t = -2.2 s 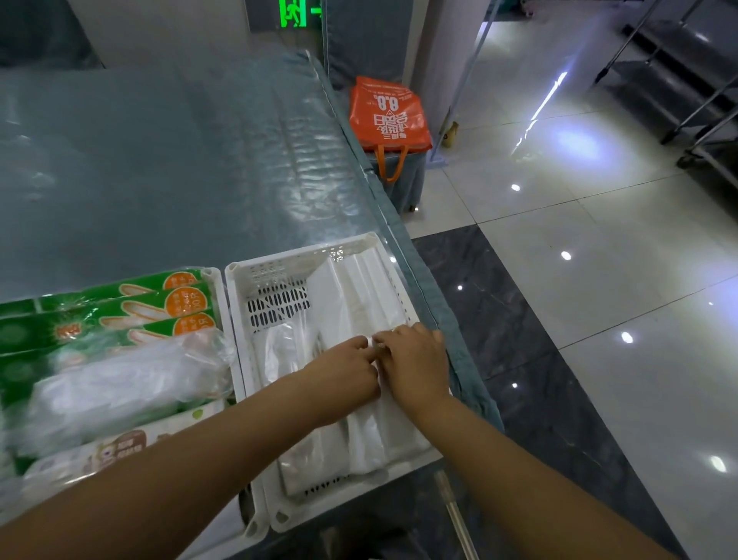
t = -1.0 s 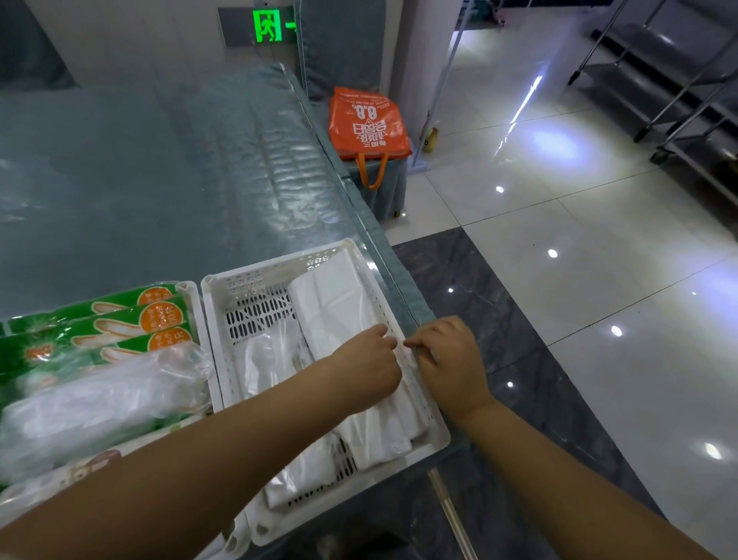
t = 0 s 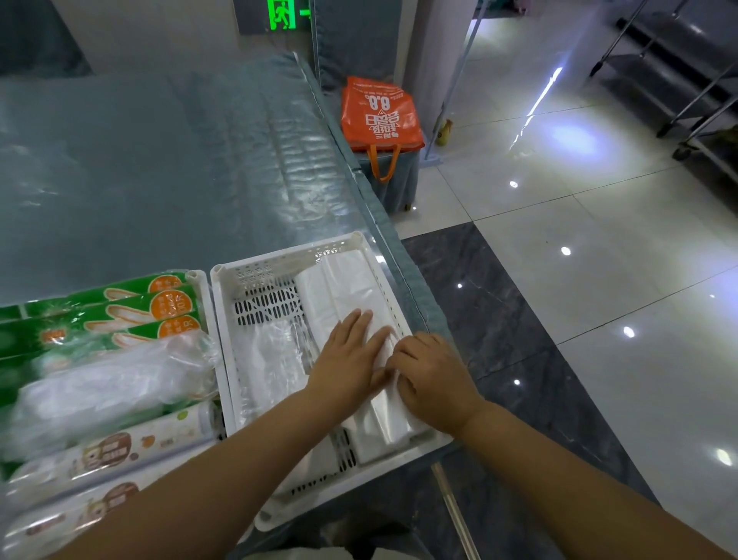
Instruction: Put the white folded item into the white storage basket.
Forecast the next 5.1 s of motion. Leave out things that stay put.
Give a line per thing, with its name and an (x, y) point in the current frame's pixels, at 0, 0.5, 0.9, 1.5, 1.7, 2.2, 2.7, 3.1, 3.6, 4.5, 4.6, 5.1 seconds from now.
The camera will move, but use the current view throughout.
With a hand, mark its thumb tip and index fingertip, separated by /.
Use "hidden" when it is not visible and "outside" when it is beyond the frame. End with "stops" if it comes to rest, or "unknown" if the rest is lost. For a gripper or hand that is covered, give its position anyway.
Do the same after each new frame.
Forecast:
large white folded plastic bags: (364, 350) (370, 345) (373, 336) (372, 333) (375, 328) (410, 265) stops
left hand: (394, 362)/(385, 319) (358, 382)/(354, 394) (389, 379)/(386, 384) (379, 413)/(358, 387) (377, 406)/(359, 385) outside unknown
right hand: (396, 367)/(392, 370) (376, 379)/(373, 372) (404, 359)/(394, 350) (383, 396)/(378, 380) (379, 379)/(372, 371) outside unknown

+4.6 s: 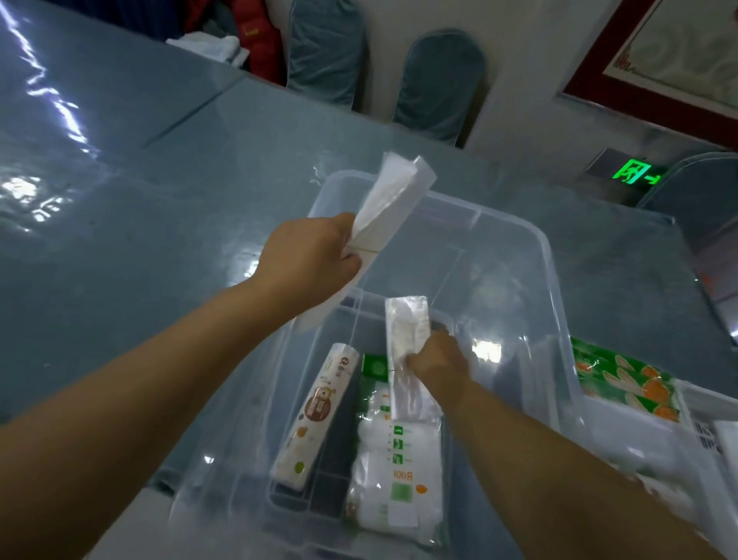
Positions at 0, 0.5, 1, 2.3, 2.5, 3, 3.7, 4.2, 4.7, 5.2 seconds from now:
translucent folded plastic bags: hidden hidden hidden (735, 538) (736, 537) outside outside outside outside outside
rubber-banded white bag bundle: (363, 245) (365, 244) (600, 244) outside outside outside outside outside hidden hidden
rubber-banded white bag bundle: (412, 358) (405, 330) (680, 280) outside outside outside outside outside hidden hidden
left hand: (354, 249)/(345, 235) (359, 249)/(357, 228) (640, 268)/(642, 232) outside outside outside outside outside outside outside
right hand: (405, 358)/(433, 333) (411, 326)/(413, 317) (644, 256)/(642, 248) outside outside outside outside outside outside outside

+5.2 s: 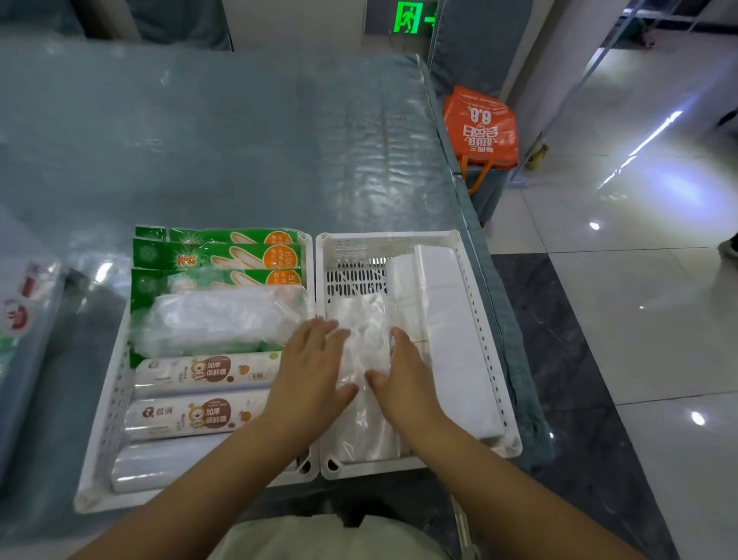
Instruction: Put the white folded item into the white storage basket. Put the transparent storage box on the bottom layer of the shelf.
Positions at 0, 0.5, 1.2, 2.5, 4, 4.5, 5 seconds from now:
transparent storage box: (25, 335) (25, 335) (25, 335) outside outside outside outside
left hand: (358, 382)/(348, 322) (377, 397)/(378, 337) (261, 337)/(263, 312) outside unknown
right hand: (366, 366)/(387, 324) (399, 382)/(396, 364) (348, 311)/(345, 320) outside unknown

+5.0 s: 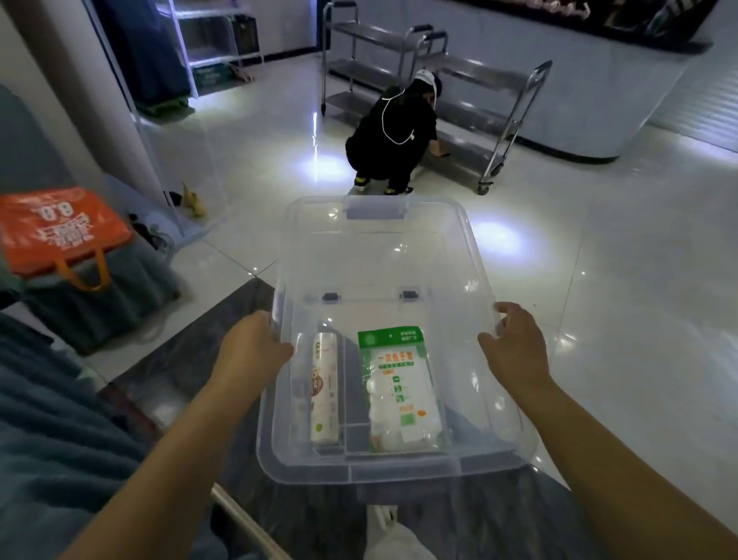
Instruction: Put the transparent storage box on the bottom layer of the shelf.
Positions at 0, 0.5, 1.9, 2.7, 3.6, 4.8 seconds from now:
transparent storage box: (386, 346) (361, 251) (284, 92) (259, 52) (245, 26) (234, 0)
left hand: (287, 345)/(278, 344) (305, 259)/(298, 250) (249, 83)/(244, 78) (228, 43)/(224, 39) (221, 16)/(218, 14) outside
right hand: (479, 330)/(493, 306) (423, 223)/(425, 207) (316, 82)/(316, 77) (285, 44)/(287, 40) (267, 21)/(269, 18) outside

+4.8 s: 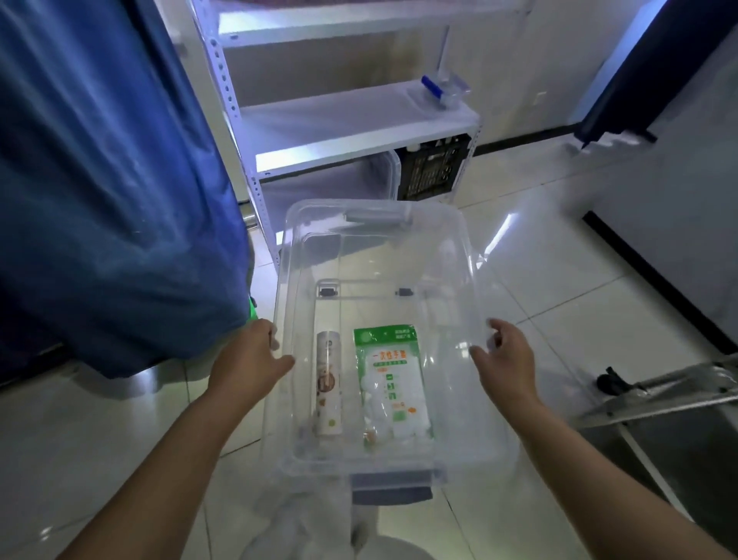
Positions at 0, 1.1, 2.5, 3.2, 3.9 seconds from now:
transparent storage box: (375, 346) (348, 196) (319, 198) (320, 197) (318, 190)
transparent box lid: (383, 176) (383, 176) (383, 176) (389, 173) (358, 187)
left hand: (293, 357)/(275, 346) (302, 212)/(292, 206) (281, 201)/(274, 195) (293, 211)/(285, 208) (287, 217)/(286, 209)
right hand: (472, 348)/(487, 321) (397, 187)/(400, 177) (349, 181)/(351, 174) (390, 156)/(394, 161) (352, 185)/(357, 181)

